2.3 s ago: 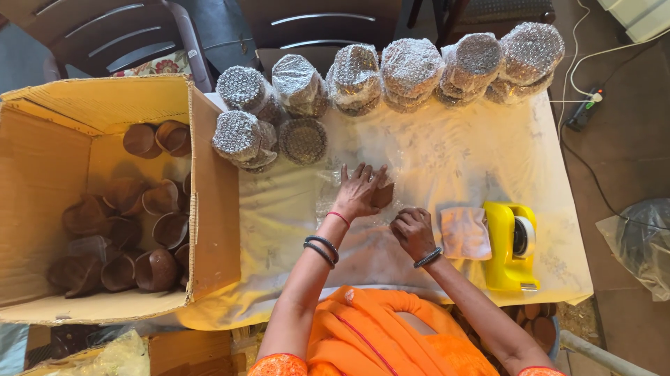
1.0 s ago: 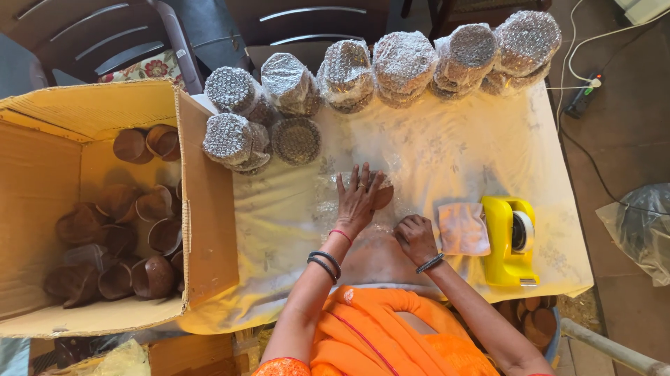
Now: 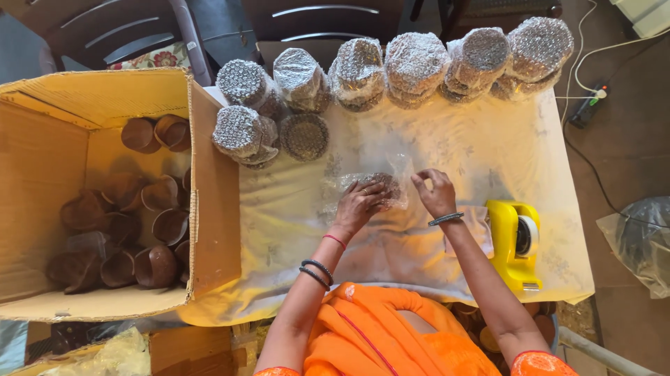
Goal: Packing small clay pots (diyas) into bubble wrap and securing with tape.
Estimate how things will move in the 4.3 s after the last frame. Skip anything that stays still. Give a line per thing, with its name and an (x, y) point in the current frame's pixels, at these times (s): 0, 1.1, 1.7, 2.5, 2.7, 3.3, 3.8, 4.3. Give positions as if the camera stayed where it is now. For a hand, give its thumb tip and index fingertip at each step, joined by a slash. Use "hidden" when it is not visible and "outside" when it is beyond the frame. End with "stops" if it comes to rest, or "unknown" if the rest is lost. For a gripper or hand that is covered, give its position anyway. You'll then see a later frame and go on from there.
left hand: (381, 208)/(386, 195) (378, 202)/(379, 202) (381, 195)/(380, 195) (379, 194)/(381, 194) (379, 195)/(380, 194) (378, 194)/(378, 194) (379, 195)/(379, 191) (366, 215)/(359, 183)
right hand: (411, 178)/(417, 175) (405, 205)/(403, 188) (418, 198)/(419, 192) (423, 203)/(431, 193) (454, 194)/(456, 191) (425, 208)/(430, 204) (392, 199)/(394, 179) (378, 195)/(377, 176)

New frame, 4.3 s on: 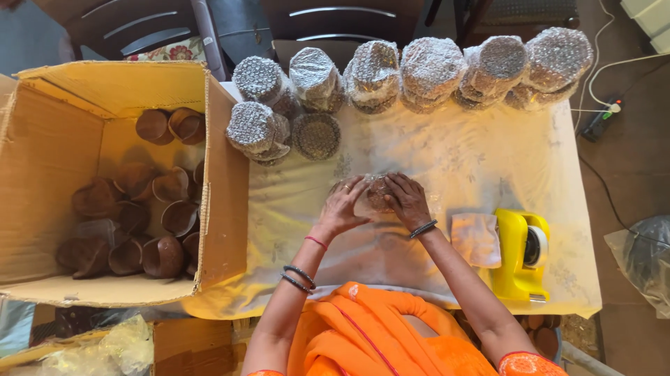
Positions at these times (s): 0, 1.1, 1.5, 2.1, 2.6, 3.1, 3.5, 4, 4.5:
left hand: (373, 215)/(367, 183) (364, 197)/(364, 193) (379, 211)/(385, 189) (380, 200)/(382, 194) (380, 199)/(381, 190) (380, 200)/(382, 181) (379, 198)/(385, 185) (379, 200)/(388, 182) (380, 197)/(381, 194)
right hand: (385, 196)/(386, 177) (380, 210)/(387, 182) (382, 207)/(388, 182) (387, 198)/(387, 184) (394, 203)/(394, 182) (396, 192)/(396, 188) (395, 195)/(395, 192) (396, 203)/(393, 196) (392, 172)/(393, 160)

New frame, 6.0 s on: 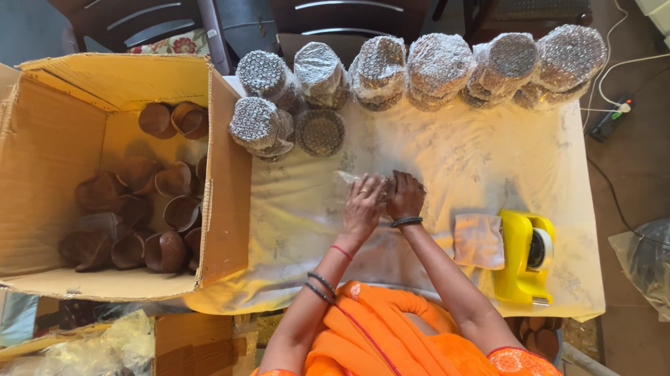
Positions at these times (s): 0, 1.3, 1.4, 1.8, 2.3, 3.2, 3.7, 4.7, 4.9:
left hand: (377, 200)/(376, 184) (357, 199)/(355, 194) (359, 197)/(357, 192) (360, 195)/(363, 192) (333, 180)/(320, 180) (362, 192)/(353, 188) (359, 191)/(353, 178) (400, 228)/(388, 192) (394, 226)/(388, 195)
right hand: (392, 177)/(394, 171) (384, 188)/(388, 171) (384, 188)/(388, 171) (384, 188)/(388, 171) (384, 188)/(389, 172) (383, 189)/(388, 173) (380, 199)/(377, 190) (392, 185)/(387, 179) (388, 186)/(392, 179)

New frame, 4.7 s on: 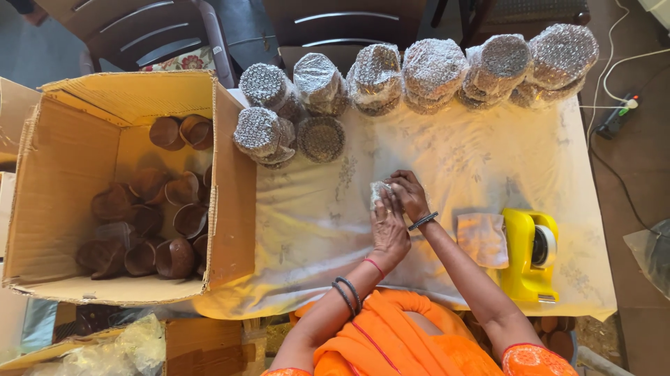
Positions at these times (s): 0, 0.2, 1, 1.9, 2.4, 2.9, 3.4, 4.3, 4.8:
clear bubble wrap sheet: (385, 195) (386, 196) (393, 195) (399, 198) (414, 200) stops
left hand: (403, 230)/(389, 194) (396, 228)/(389, 197) (393, 205)/(391, 180) (403, 216)/(395, 185) (403, 210)/(404, 185) stops
right hand: (394, 187)/(388, 182) (389, 188)/(393, 181) (397, 184)/(399, 174) (404, 209)/(406, 202) (443, 196)/(450, 188) (436, 191)/(452, 175) (440, 210)/(445, 196) (457, 193)/(459, 189) (427, 187)/(449, 167)

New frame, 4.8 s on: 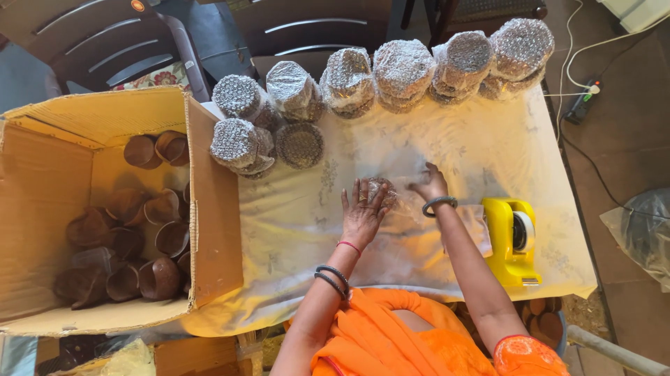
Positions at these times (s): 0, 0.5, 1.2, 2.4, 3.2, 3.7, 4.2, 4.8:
clear bubble wrap sheet: (393, 195) (393, 199) (391, 200) (377, 193) (380, 194) stops
right hand: (408, 184)/(428, 162) (423, 202)/(416, 187) (416, 201)/(421, 195) (389, 192)/(394, 190) (392, 185)/(392, 184) (388, 200)/(383, 191) (399, 191)/(400, 180) (384, 194)/(387, 170)

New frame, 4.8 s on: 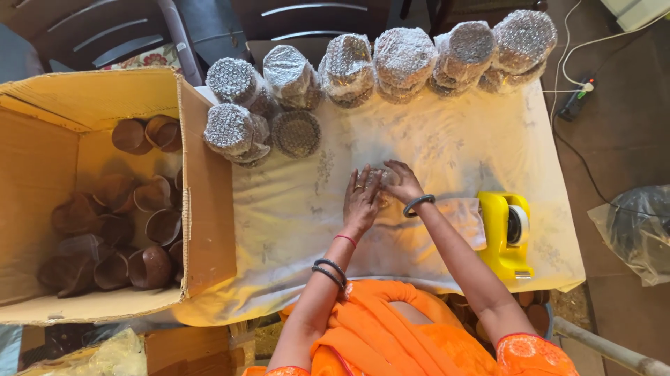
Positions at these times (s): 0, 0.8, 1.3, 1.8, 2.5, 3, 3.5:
left hand: (377, 194)/(380, 171) (375, 194)/(364, 168) (353, 196)/(342, 181) (386, 204)/(364, 185) (374, 192)/(371, 186) (382, 211)/(379, 185) (384, 209)/(382, 188)
right hand: (381, 186)/(385, 162) (386, 204)/(376, 184) (385, 201)/(372, 187) (384, 200)/(374, 174) (383, 195)/(380, 182) (381, 191)/(379, 182) (405, 194)/(405, 183)

